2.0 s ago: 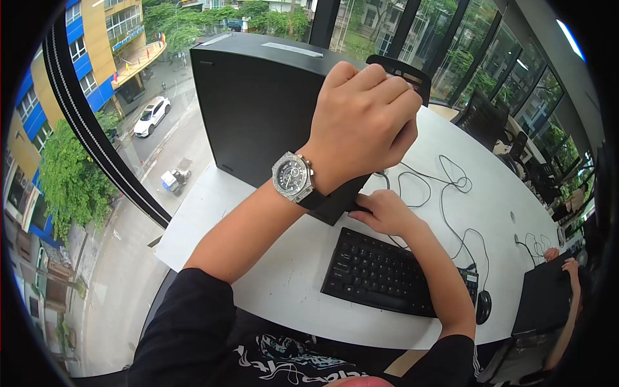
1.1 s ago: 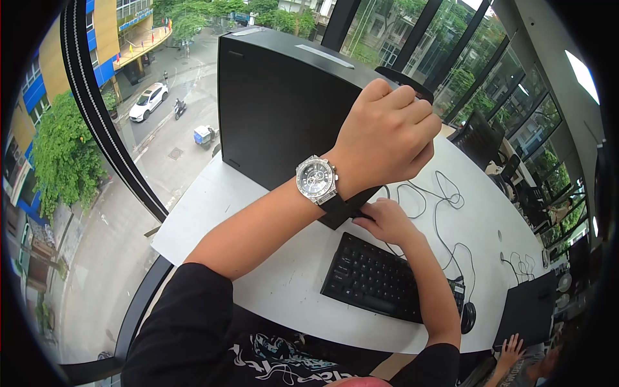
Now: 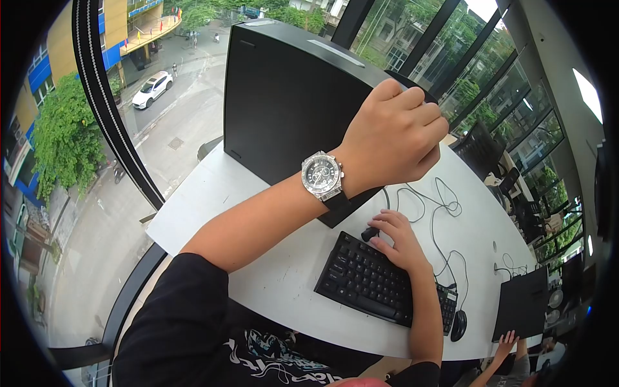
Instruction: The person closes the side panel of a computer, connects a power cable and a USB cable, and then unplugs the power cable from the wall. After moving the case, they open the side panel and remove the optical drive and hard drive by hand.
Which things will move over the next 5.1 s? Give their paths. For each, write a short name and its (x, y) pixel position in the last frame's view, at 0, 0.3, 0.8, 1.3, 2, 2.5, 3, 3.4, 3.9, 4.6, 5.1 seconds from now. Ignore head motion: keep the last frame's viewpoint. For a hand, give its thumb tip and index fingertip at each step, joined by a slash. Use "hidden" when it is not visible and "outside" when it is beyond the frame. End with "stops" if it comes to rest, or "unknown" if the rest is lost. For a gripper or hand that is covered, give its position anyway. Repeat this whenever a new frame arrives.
black desktop computer case: (302, 111) (302, 111) (302, 111) (302, 111) (302, 111) (302, 111) (302, 111) (302, 111) (302, 111) (314, 134) (311, 135)
thick black power cable: (371, 231) (377, 234) (386, 232) (388, 232) (393, 231) stops
thin black USB cable: (411, 205) (411, 205) (411, 205) (411, 205) (411, 205) (419, 235) (403, 226) (403, 234) (421, 238) stops
left hand: (427, 131)/(428, 134) (428, 130)/(429, 134) (428, 131)/(428, 135) (427, 135)/(428, 137) (435, 134)/(442, 137) (436, 136)/(440, 139) (436, 142)/(439, 145) (438, 149)/(445, 150) (445, 156)/(449, 153) (253, 59)/(269, 62) (234, 78)/(245, 59)
right hand: (373, 241)/(373, 225) (376, 234)/(380, 226) (382, 229)/(387, 225) (385, 231)/(386, 226) (415, 229)/(408, 218) (406, 236)/(405, 234) (396, 228)/(400, 226) (408, 230)/(409, 228) (373, 242)/(380, 236) (394, 149)/(414, 134) (402, 142)/(400, 124)

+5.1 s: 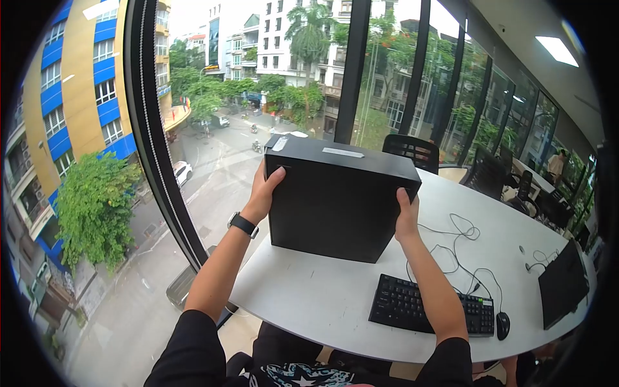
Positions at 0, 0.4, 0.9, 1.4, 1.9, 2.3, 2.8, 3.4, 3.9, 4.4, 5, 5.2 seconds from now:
black desktop computer case: (339, 201) (339, 201) (340, 213) (334, 210) (328, 218) (326, 225) (332, 227) (361, 199) (342, 214) (351, 209) (340, 192) (337, 185)
computer side panel: hidden hidden hidden hidden hidden hidden hidden (346, 190) (325, 214) (335, 216) (332, 195) (332, 189)
left hand: (282, 169)/(282, 154) (275, 177)/(278, 164) (285, 217)/(277, 197) (263, 226)/(278, 222) (260, 242)/(277, 236) (265, 245)/(285, 236) (318, 199)/(332, 195) (330, 166)/(347, 178) (316, 165)/(328, 168) (308, 169)/(320, 179) (276, 163)/(285, 163) (274, 162)/(285, 165)
right hand: (400, 188)/(398, 176) (398, 187)/(395, 175) (407, 185)/(394, 179) (410, 193)/(395, 200) (396, 181)/(376, 185) (375, 189)/(359, 183) (380, 195)/(390, 176) (264, 258)/(272, 243) (322, 256)/(341, 228) (335, 265)/(395, 216) (373, 204)/(411, 143) (381, 195)/(413, 138)

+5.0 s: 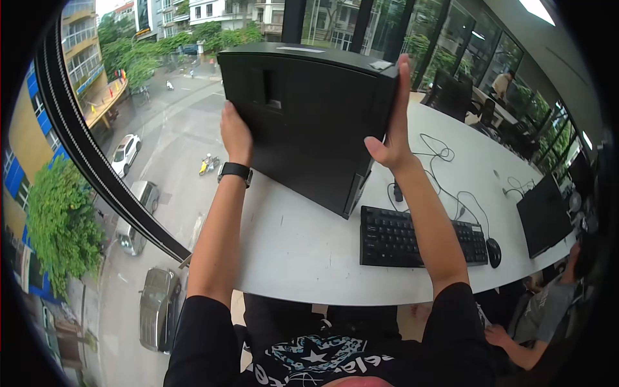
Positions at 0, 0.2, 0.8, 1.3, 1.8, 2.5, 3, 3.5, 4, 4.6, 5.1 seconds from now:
black desktop computer case: (309, 126) (306, 117) (316, 113) (316, 111) (328, 110) (329, 112) stops
computer side panel: (302, 131) (298, 124) (306, 120) (305, 121) (305, 120) (305, 122) (291, 151) (284, 229) stops
left hand: (225, 105)/(235, 104) (223, 104)/(235, 106) (236, 104)/(237, 114) (237, 106)/(237, 116) (298, 93)/(234, 64) (285, 99)/(233, 63) (267, 145)/(190, 103) (256, 262)/(273, 233) (275, 290)/(273, 238) stops
right hand: (362, 137)/(405, 62) (367, 125)/(402, 57) (379, 107)/(408, 68) (385, 110)/(387, 89) (388, 124)/(382, 99) stops

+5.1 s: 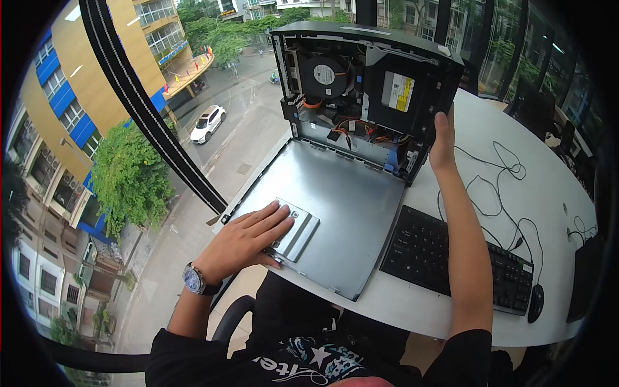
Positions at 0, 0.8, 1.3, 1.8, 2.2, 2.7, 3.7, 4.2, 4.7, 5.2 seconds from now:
black optical drive with yellow label: (400, 93) (400, 93) (400, 93) (401, 93) (400, 93) (397, 92) (393, 101) (377, 173) (373, 200) (372, 208)
left hand: (278, 269)/(292, 218) (278, 270)/(290, 219) (288, 256)/(296, 207) (392, 99)/(352, 87) (387, 96)/(350, 87) (382, 97)/(345, 86) (366, 110)/(346, 96) (335, 152)/(336, 152) (346, 177)/(334, 187) (349, 168)/(326, 160)

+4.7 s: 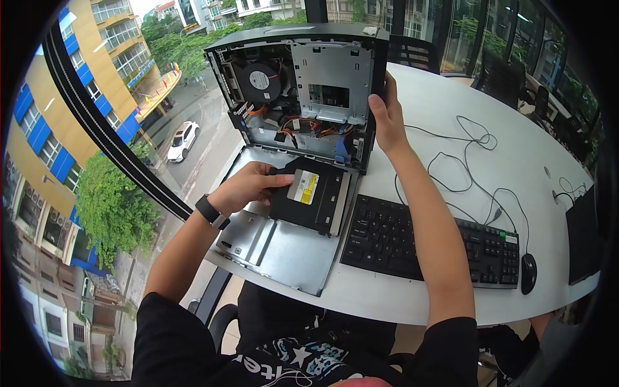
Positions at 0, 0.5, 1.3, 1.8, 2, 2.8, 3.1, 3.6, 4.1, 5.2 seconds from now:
metal drive cage with blue handle: (332, 85) (332, 85) (332, 85) (332, 85) (334, 85) (332, 93) (325, 136) (315, 210) (319, 199) (310, 200)
left hand: (292, 176)/(285, 186) (294, 166)/(273, 161) (269, 149)/(255, 147) (327, 131)/(312, 118) (335, 126)/(321, 114) (327, 133)/(320, 129) (315, 177)/(307, 173) (298, 233)/(288, 225) (307, 222)/(299, 215) (336, 69)/(327, 73)
right hand: (369, 95)/(378, 69) (369, 95)/(378, 69) (368, 96)/(377, 70) (368, 95)/(379, 68) (368, 95)/(380, 68) (367, 96)/(379, 69) (367, 96)/(379, 68) (368, 95)/(378, 70) (368, 95)/(378, 69) (333, 151)/(339, 137)

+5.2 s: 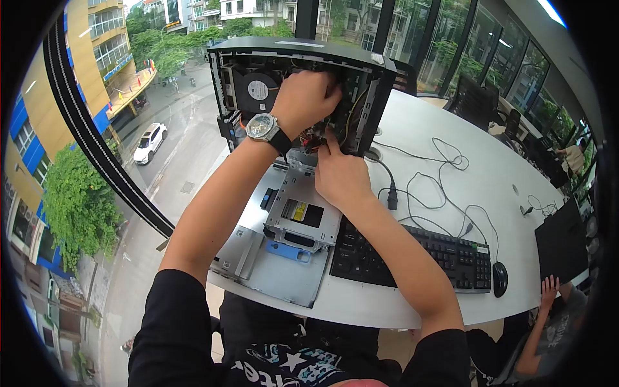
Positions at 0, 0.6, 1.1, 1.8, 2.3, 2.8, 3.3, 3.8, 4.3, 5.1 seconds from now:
RAM memory stick: (334, 102) (334, 102) (334, 102) (334, 102) (334, 102) (334, 102) (334, 102) (330, 99) (296, 129) hidden
left hand: (337, 89)/(326, 92) (337, 91)/(327, 91) (344, 72)/(352, 35) (334, 75)/(345, 45) (332, 72)/(316, 57) (328, 70)/(315, 59) (343, 53)/(338, 26) (335, 106)/(320, 107) (291, 149)/(277, 152) unknown
right hand: (323, 168)/(329, 154) (323, 169)/(331, 157) (319, 168)/(330, 152) (322, 165)/(330, 156) (340, 61)/(352, 46) (350, 63)/(357, 57) (353, 63)/(358, 59) stops

